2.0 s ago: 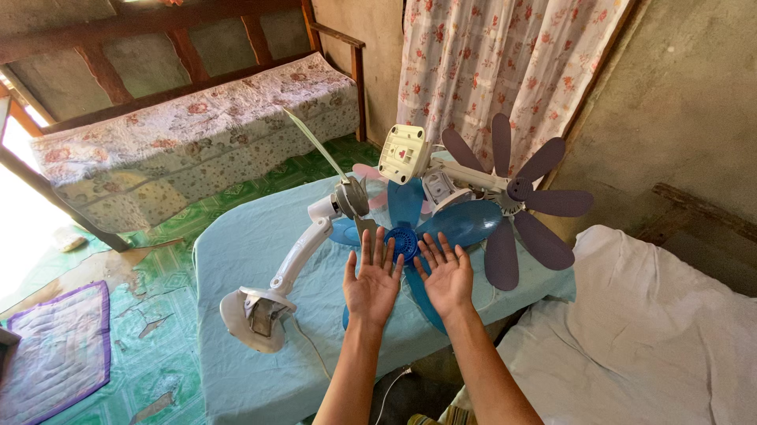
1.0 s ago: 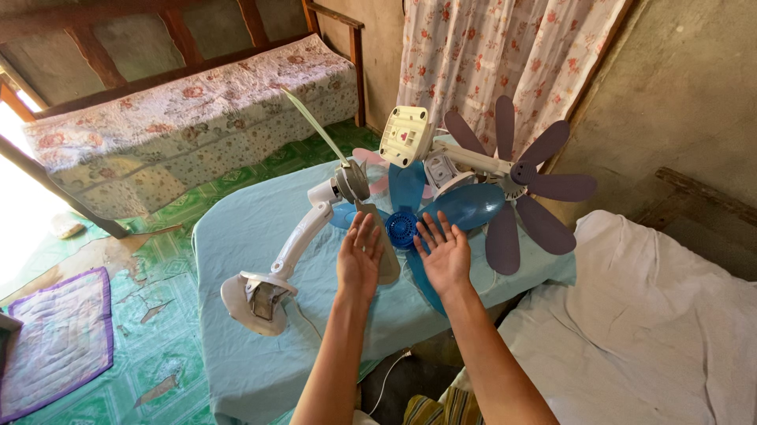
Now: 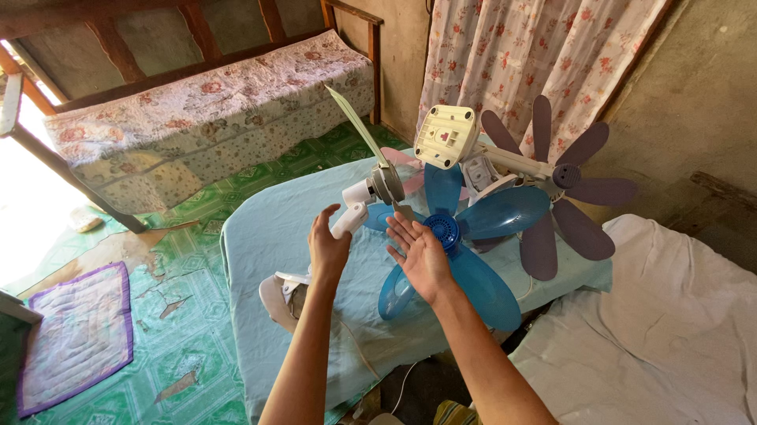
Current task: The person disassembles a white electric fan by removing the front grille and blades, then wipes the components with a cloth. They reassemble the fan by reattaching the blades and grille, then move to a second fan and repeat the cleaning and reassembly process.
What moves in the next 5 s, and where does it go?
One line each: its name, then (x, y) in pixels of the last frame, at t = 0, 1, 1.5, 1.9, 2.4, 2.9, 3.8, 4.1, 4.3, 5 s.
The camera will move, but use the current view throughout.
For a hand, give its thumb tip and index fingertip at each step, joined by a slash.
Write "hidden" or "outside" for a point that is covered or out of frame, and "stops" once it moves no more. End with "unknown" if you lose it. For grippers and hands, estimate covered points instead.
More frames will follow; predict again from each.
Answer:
white clip fan with grey hub and blades: (355, 210) (399, 185) (589, 297) outside (674, 405) (662, 396) (593, 418) (589, 411) (589, 411) (562, 397)
yellow striped cloth: (455, 414) (455, 414) (455, 414) (455, 414) (455, 414) (455, 414) (455, 414) (455, 414) outside outside
grey fan blade: hidden hidden hidden hidden (639, 315) (600, 322) (537, 345) (537, 358) (537, 358) (523, 349)
left hand: (344, 232)/(336, 204) (380, 233)/(368, 205) (540, 374)/(528, 320) outside outside (524, 408)/(533, 401) outside outside outside outside
right hand: (415, 224)/(395, 215) (400, 230)/(403, 211) (599, 316)/(561, 302) outside outside/(667, 421) outside/(682, 416) outside outside outside outside

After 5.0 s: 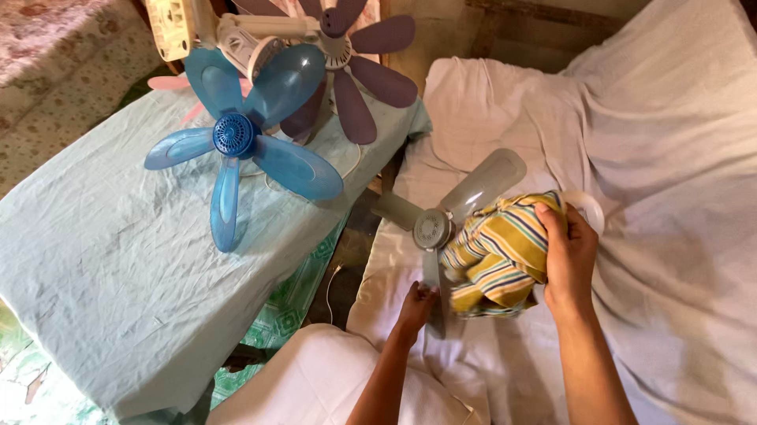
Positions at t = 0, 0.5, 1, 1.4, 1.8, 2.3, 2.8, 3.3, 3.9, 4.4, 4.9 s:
white clip fan with grey hub and blades: (438, 229) (451, 206) (461, 207) (461, 212) (446, 210) (438, 212) (444, 240) (460, 232) (484, 231) (495, 260) (507, 267)
yellow striped cloth: (503, 254) (499, 216) (484, 206) (483, 213) (501, 228) (497, 225) (516, 290) (521, 176) (648, 152) (523, 163) (542, 153)
grey fan blade: (396, 210) (399, 221) (397, 223) (396, 224) (393, 225) (390, 227) (393, 232) (415, 197) (439, 174) (474, 187) (512, 202)
left hand: (436, 290)/(421, 284) (470, 245)/(460, 234) (461, 245)/(474, 238) (452, 246)/(463, 236) (457, 249)/(459, 236) (448, 256)/(457, 248) (431, 253)/(435, 256) (466, 244)/(440, 229) (485, 246)/(460, 214) (492, 269)/(480, 240) (494, 283)/(491, 241)
right hand: (542, 209)/(535, 209) (476, 214)/(489, 193) (477, 212)/(485, 187) (469, 238)/(484, 199) (494, 200)/(499, 221) (467, 244)/(454, 211) (516, 320)/(503, 288) (500, 211)/(498, 183) (663, 166)/(672, 142) (479, 196)/(478, 166) (539, 139)/(547, 110)

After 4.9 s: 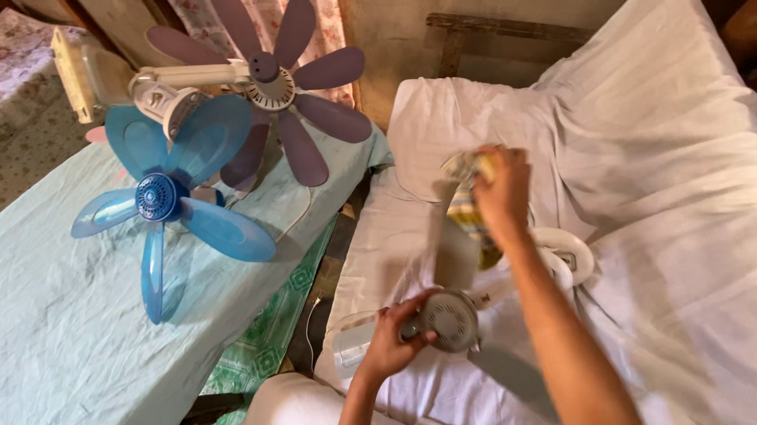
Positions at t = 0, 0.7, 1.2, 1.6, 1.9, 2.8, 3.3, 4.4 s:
white clip fan with grey hub and blades: (453, 318) (407, 270) (400, 255) (401, 267) (413, 273) (409, 283) (400, 291) (395, 292)
yellow striped cloth: (475, 198) (542, 234) (526, 225) (535, 157) (486, 164) (472, 184) stops
grey fan blade: (455, 246) (458, 225) (432, 197) (434, 207) (466, 218) (486, 251) (467, 248) (451, 245)
left hand: (437, 339)/(433, 292) (396, 284)/(383, 270) (387, 268)/(379, 262) (394, 285)/(373, 276) (408, 296)/(380, 276) (423, 295)/(389, 269) (418, 293)/(376, 281) (407, 295)/(378, 281)
right hand: (478, 178)/(482, 148) (510, 244)/(526, 213) (508, 213)/(533, 204) (555, 145)/(581, 134) (507, 157)/(508, 149) (432, 275)/(437, 273) (423, 279)/(424, 280) (414, 276)/(414, 275)

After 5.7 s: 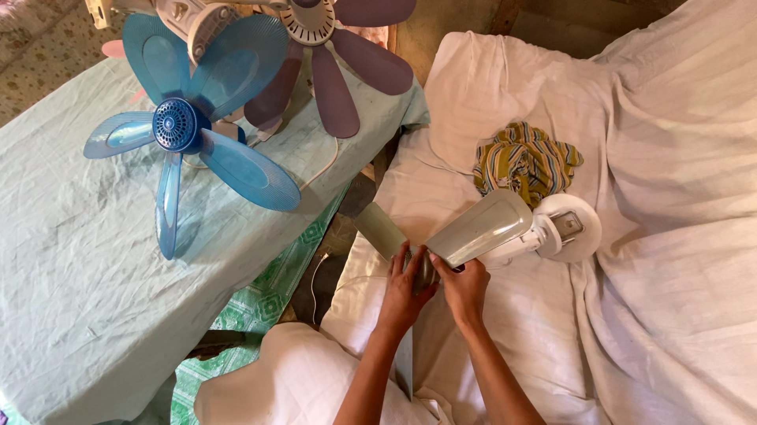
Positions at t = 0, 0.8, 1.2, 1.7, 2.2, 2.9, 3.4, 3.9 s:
grey fan blade: (480, 228) (482, 226) (480, 229) (487, 237) (490, 239) (514, 250) (495, 238) (464, 208)
left hand: (438, 286)/(423, 243) (436, 291)/(425, 247) (434, 291)/(423, 247) (435, 292)/(422, 247) (436, 291)/(424, 247) (435, 290)/(423, 245) (456, 286)/(447, 275) (451, 256)/(447, 251)
right hand: (433, 257)/(440, 254) (436, 253)/(441, 253) (435, 256)/(440, 259) (435, 256)/(442, 253) (439, 257)/(443, 255) (456, 261)/(462, 259) (461, 279)/(457, 275) (465, 250)/(461, 255)

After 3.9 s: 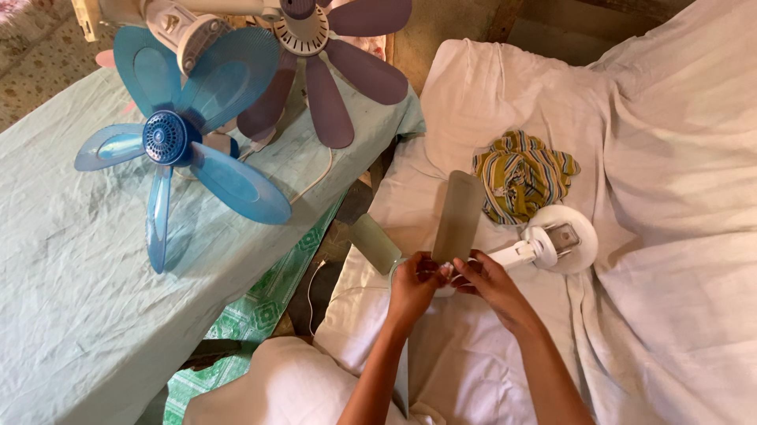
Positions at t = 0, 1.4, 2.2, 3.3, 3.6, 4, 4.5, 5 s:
white clip fan with grey hub and blades: (419, 274) (415, 274) (465, 330) (445, 309) (437, 310) (434, 313) (440, 305) (440, 311)
grey fan blade: (458, 218) (439, 194) stops
left hand: (446, 267)/(442, 262) (391, 285)/(378, 277) (445, 302)/(449, 299) (443, 321)/(434, 278) (437, 321)/(428, 283) (433, 326)/(424, 289) (438, 316)/(424, 278) (438, 320)/(425, 291)
right hand: (459, 261)/(456, 265) (406, 277)/(419, 254) (475, 303)/(468, 285) (446, 284)/(455, 270) (434, 283)/(443, 268) (430, 285)/(438, 271) (430, 275)/(439, 260) (433, 279)/(441, 264)

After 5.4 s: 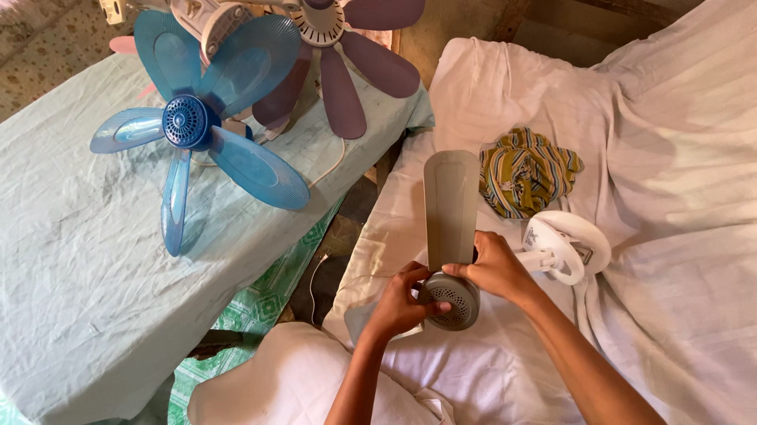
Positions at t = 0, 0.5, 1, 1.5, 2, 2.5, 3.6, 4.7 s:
left hand: (449, 310)/(437, 284) (450, 304)/(439, 276) (451, 301)/(439, 264) (451, 297)/(437, 257) (452, 298)/(439, 263) (450, 299)/(437, 265) (444, 300)/(432, 269) (443, 303)/(432, 274)
right hand: (446, 267)/(452, 256) (448, 263)/(455, 245) (446, 257)/(454, 239) (447, 251)/(450, 237) (445, 253)/(448, 235) (442, 255)/(445, 238) (436, 260)/(446, 246) (437, 261)/(440, 244)

